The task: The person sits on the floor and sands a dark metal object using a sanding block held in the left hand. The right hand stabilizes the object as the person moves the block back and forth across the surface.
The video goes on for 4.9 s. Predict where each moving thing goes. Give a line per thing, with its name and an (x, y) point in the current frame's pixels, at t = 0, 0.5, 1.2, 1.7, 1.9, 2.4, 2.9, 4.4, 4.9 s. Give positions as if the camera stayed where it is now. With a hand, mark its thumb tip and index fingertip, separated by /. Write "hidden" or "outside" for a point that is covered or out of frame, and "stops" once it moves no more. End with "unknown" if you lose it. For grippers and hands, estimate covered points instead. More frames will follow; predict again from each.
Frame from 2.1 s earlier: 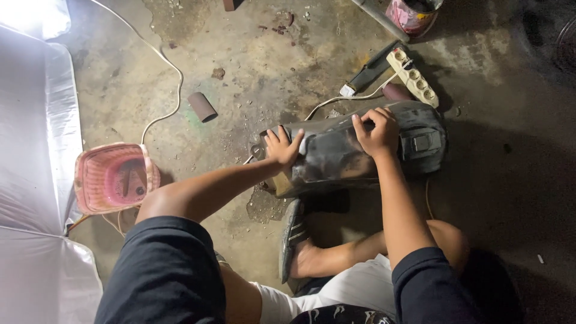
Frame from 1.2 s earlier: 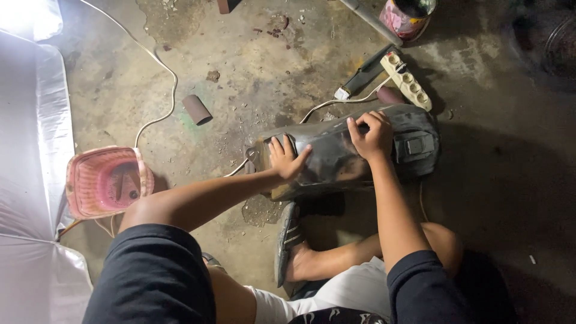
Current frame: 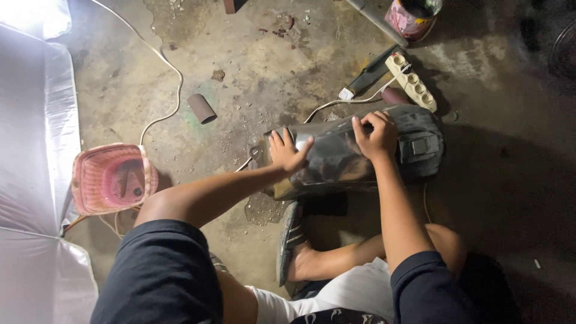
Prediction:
left hand: (314, 138)/(285, 128) (318, 146)/(290, 132) (316, 144)/(288, 130) (309, 134)/(283, 124) (316, 148)/(288, 131) (318, 149)/(289, 132) (313, 141)/(286, 129) (317, 152)/(287, 135) (308, 143)/(279, 130)

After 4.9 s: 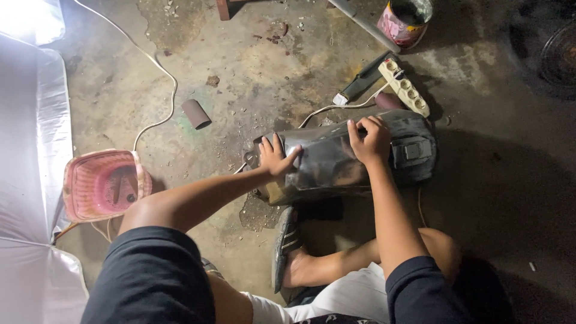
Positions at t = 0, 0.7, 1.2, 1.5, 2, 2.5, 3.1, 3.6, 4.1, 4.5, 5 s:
black sanding block: (269, 146) (271, 143) (275, 150) (278, 149) (273, 135) (277, 152) (277, 151) (273, 148) (277, 149) (273, 143) (284, 141)
left hand: (304, 146)/(275, 133) (304, 154)/(279, 132) (311, 165)/(282, 139) (316, 163)/(286, 138) (306, 152)/(283, 125) (313, 151)/(282, 141) (315, 156)/(283, 142) (309, 137)/(277, 137) (312, 153)/(282, 138) (311, 150)/(280, 133) (320, 162)/(295, 133)

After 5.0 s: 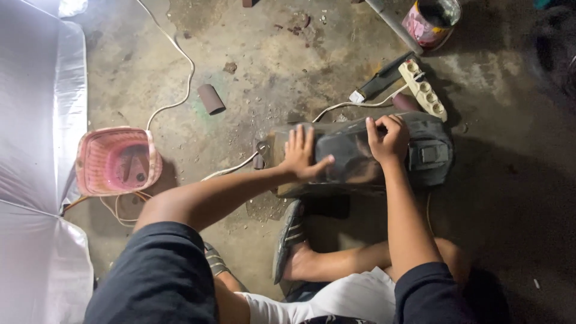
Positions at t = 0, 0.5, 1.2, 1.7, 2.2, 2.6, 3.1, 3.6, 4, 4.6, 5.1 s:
black sanding block: (300, 134) (295, 140) (293, 140) (283, 136) (289, 140) (291, 139) (293, 141) (290, 136) (290, 131) (304, 133) (306, 136)
left hand: (335, 157)/(312, 126) (337, 161)/(305, 129) (334, 161)/(302, 129) (321, 148)/(292, 124) (328, 159)/(298, 129) (327, 163)/(300, 130) (329, 164)/(301, 132) (330, 153)/(299, 126) (329, 156)/(301, 124) (334, 153)/(319, 122) (337, 167)/(317, 130)

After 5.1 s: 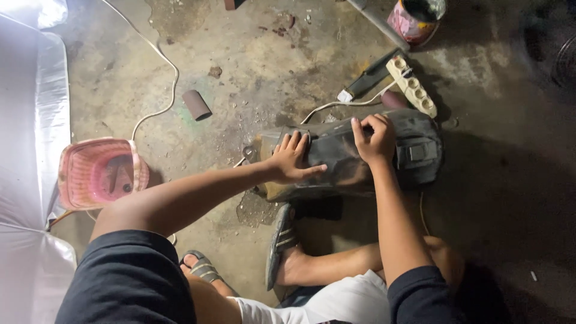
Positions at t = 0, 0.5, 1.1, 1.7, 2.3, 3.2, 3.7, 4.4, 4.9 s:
black sanding block: (293, 140) (292, 134) (290, 137) (286, 139) (284, 142) (276, 140) (275, 144) (270, 140) (274, 148)
left hand: (325, 171)/(305, 134) (321, 162)/(306, 131) (318, 157)/(302, 132) (318, 167)/(299, 131) (320, 168)/(295, 134) (312, 149)/(286, 129) (308, 162)/(285, 132) (302, 150)/(279, 127) (310, 165)/(284, 136)

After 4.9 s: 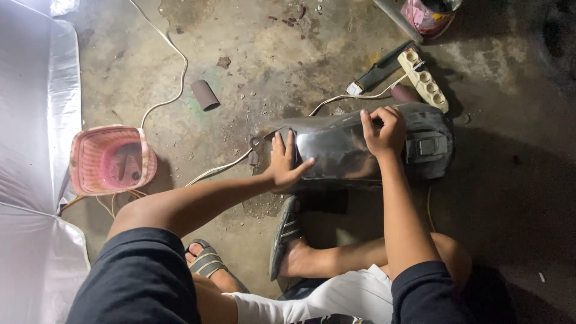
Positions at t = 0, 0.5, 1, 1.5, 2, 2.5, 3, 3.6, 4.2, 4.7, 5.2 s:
black sanding block: (280, 140) (279, 129) (289, 134) (287, 131) (295, 125) (315, 123) (322, 132) (332, 129) (340, 123) (347, 130) (340, 139)
left hand: (316, 159)/(290, 129) (316, 143)/(291, 118) (323, 162)/(298, 125) (326, 155)/(296, 121) (332, 149)/(305, 117) (337, 178)/(328, 123) (335, 198)/(339, 138) (336, 184)/(348, 130) (356, 176)/(360, 123) (353, 180)/(366, 135) (338, 197)/(359, 148)
right hand: (363, 111)/(371, 123) (361, 112)/(369, 123) (362, 113)/(369, 124) (360, 114)/(368, 125) (361, 114)/(369, 125) (363, 113)/(371, 124) (364, 112)/(371, 124) (367, 112)/(373, 125) (368, 111)/(373, 127) (369, 111)/(374, 127) (375, 109)/(373, 124)

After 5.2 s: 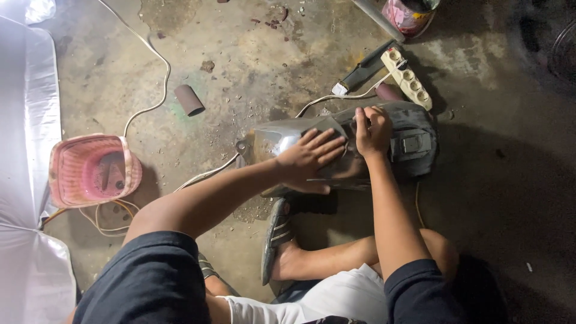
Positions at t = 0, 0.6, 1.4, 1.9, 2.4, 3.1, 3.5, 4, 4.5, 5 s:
dark metal fuel tank: (343, 148) (345, 147) (342, 150) (342, 149) (341, 151) (345, 150) (353, 160) (370, 193) (351, 166) (326, 152)
black sanding block: (325, 138) (317, 128) (283, 139) (268, 136) (270, 135) (263, 124) (286, 135) (303, 164) (279, 133) (264, 130)
left hand: (326, 195)/(345, 146) (357, 173)/(334, 127) (322, 170)/(292, 132) (303, 162)/(279, 126) (298, 153)/(277, 126) (296, 119)/(274, 119) (277, 140)/(300, 132) (327, 202)/(309, 161) (313, 153)/(285, 125) (305, 135)/(274, 116)
right hand: (358, 107)/(357, 122) (359, 103)/(356, 119) (352, 109)/(356, 123) (351, 112)/(357, 126) (347, 115)/(353, 127) (333, 108)/(348, 118) (305, 81)/(329, 87) (302, 136)/(310, 126) (295, 119)/(307, 114) (310, 118)/(311, 117)

